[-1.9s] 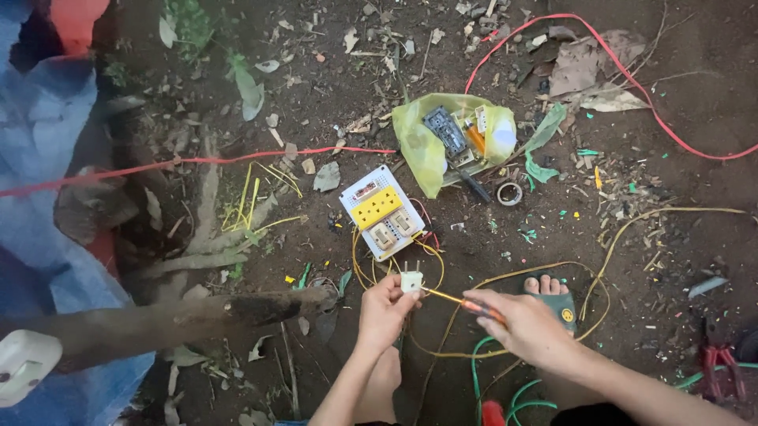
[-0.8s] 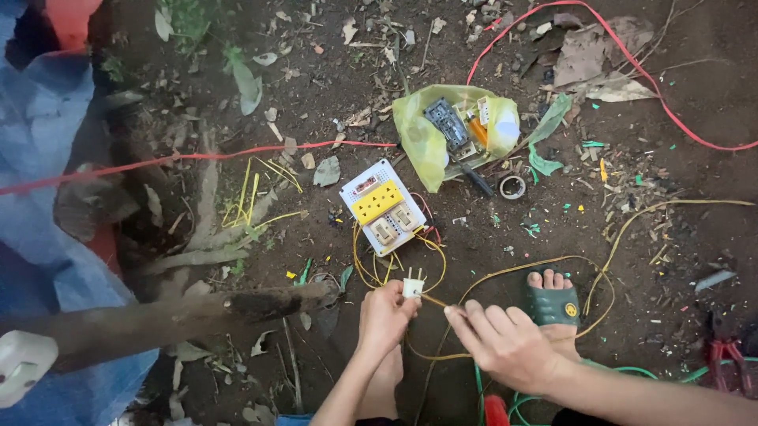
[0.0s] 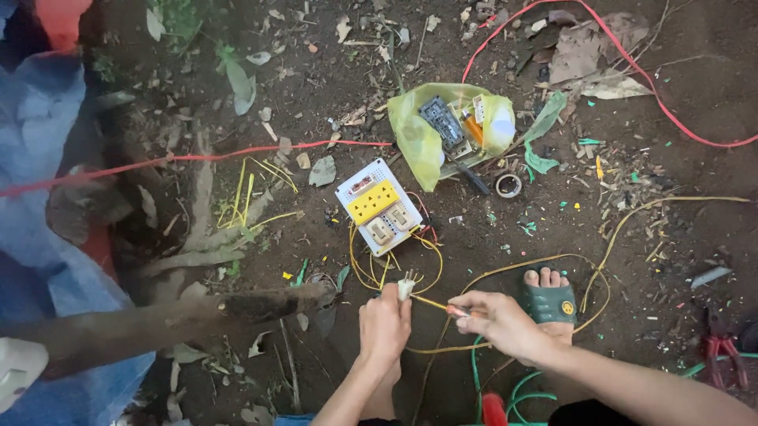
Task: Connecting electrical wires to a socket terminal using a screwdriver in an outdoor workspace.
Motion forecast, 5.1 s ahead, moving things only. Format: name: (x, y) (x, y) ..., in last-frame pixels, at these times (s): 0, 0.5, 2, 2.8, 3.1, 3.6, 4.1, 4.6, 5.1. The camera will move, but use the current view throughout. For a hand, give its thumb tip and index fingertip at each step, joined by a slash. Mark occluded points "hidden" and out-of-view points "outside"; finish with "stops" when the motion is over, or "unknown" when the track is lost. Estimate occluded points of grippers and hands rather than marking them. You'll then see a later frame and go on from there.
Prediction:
white two-pin plug: (405, 289) (406, 279) (401, 279) (403, 274) (400, 280) (406, 283) (395, 276) stops
orange-handled screwdriver: (451, 310) (457, 317) (442, 301) (454, 298) (446, 303) (457, 304) (435, 303) (448, 300) (461, 294)
left hand: (406, 299)/(397, 298) (410, 291)/(401, 286) (401, 292)/(393, 287) (406, 287)/(402, 278) (405, 291)/(407, 281) (413, 295)/(412, 285) (397, 287)/(388, 282) (400, 287)/(391, 280) (402, 283)/(403, 276)
right hand: (458, 325)/(447, 307) (455, 316)/(453, 318) (456, 318)/(446, 300) (463, 306)/(452, 293) (470, 314)/(453, 302) (483, 310)/(453, 303) (463, 323)/(438, 305) (452, 316)/(440, 293) (472, 310)/(460, 285)

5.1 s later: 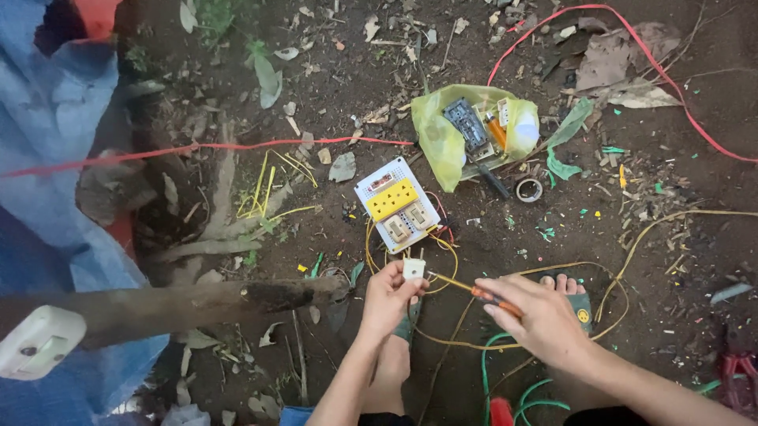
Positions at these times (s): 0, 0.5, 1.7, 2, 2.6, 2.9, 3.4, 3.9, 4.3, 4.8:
white two-pin plug: (413, 270) (420, 274) (417, 265) (435, 278) (463, 308) (470, 321) (471, 334) (477, 323) (473, 306) (476, 307)
orange-handled screwdriver: (478, 292) (461, 294) (468, 301) (535, 254) (508, 302) (515, 345) (503, 351) (512, 325) (505, 273) (513, 277)
left hand: (418, 279)/(420, 272) (427, 285)/(422, 284) (420, 276)/(413, 268) (442, 294)/(443, 276) (471, 317)/(471, 300) (469, 318)/(475, 309) (472, 324)/(470, 322) (479, 324)/(476, 312) (481, 332)/(479, 316) (484, 328)/(471, 301)
right hand: (489, 309)/(478, 283) (495, 310)/(469, 294) (475, 307)/(467, 303) (510, 282)/(508, 273) (479, 310)/(477, 303) (486, 332)/(483, 323) (485, 338)/(477, 318) (483, 333)/(476, 312) (481, 296)/(496, 305) (499, 309)/(474, 293)

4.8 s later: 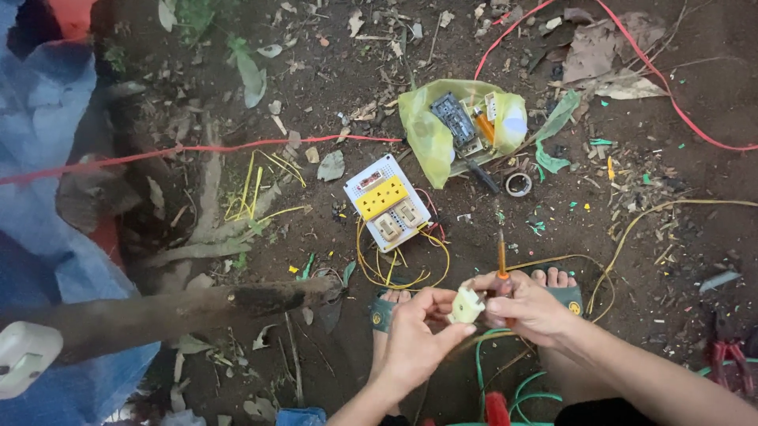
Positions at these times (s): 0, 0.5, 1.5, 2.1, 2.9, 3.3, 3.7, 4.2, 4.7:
white two-pin plug: (465, 306) (468, 308) (469, 299) (469, 305) (414, 278) stops
orange-handled screwdriver: (502, 275) (497, 277) (487, 268) (492, 269) (459, 296) (454, 297) (450, 295) (455, 306) (458, 307)
left hand: (473, 327)/(460, 300) (472, 328)/(455, 302) (472, 330)/(471, 297) (468, 330)/(478, 310) (423, 289)/(423, 276) (421, 287)/(413, 283) (422, 286)/(413, 282) (418, 290)/(407, 285) (415, 293)/(408, 284)
right hand: (489, 307)/(464, 292) (482, 316)/(461, 296) (469, 302)/(469, 282) (463, 295)/(475, 296) (485, 318)/(467, 290) (490, 321)/(466, 293) (503, 328)/(460, 296) (465, 321)/(451, 305) (470, 316)/(454, 307)

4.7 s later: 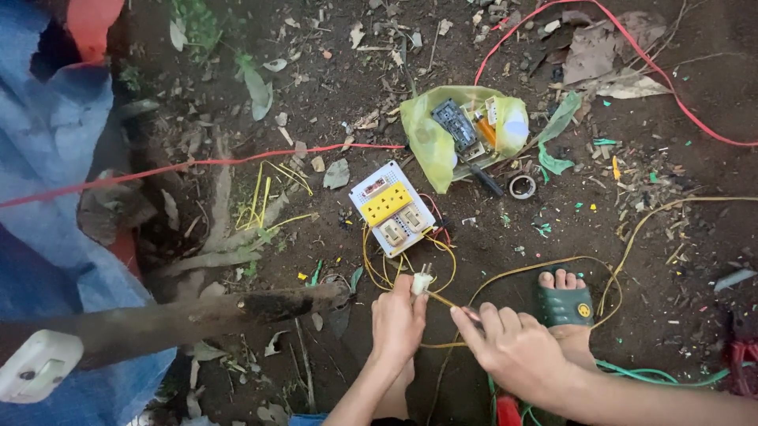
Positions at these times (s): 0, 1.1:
left hand: (421, 296)/(413, 288) (421, 283)/(420, 271)
right hand: (473, 319)/(458, 310) (478, 315)/(463, 288)

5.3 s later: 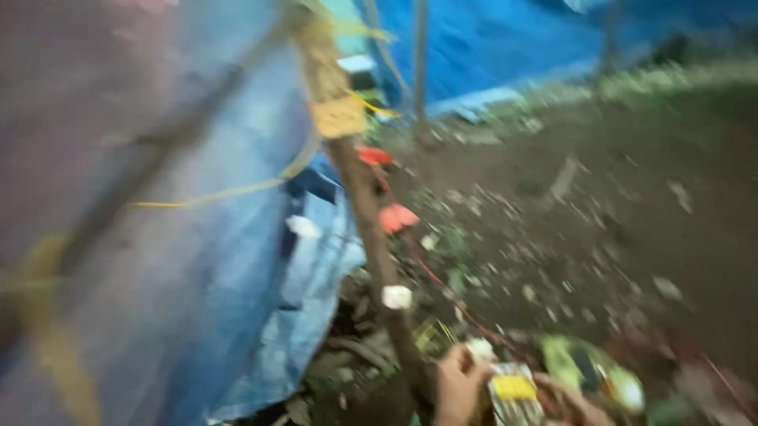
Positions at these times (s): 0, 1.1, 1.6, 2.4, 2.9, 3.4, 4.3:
white two-pin plug: (480, 353) (524, 375) (519, 381) (516, 391) (516, 397) (515, 399) (516, 404)
orange-handled screwdriver: hidden (559, 405) (551, 422) outside (552, 409) (548, 424) outside
left hand: (494, 374)/(484, 366) (529, 388)/(529, 373) (522, 387)/(517, 381) (523, 400)/(520, 392) (522, 405)/(522, 398) (519, 407)/(512, 402) (514, 412)/(513, 409)
right hand: outside/(545, 392) outside/(567, 404) outside outside outside/(562, 410) outside/(557, 425) outside

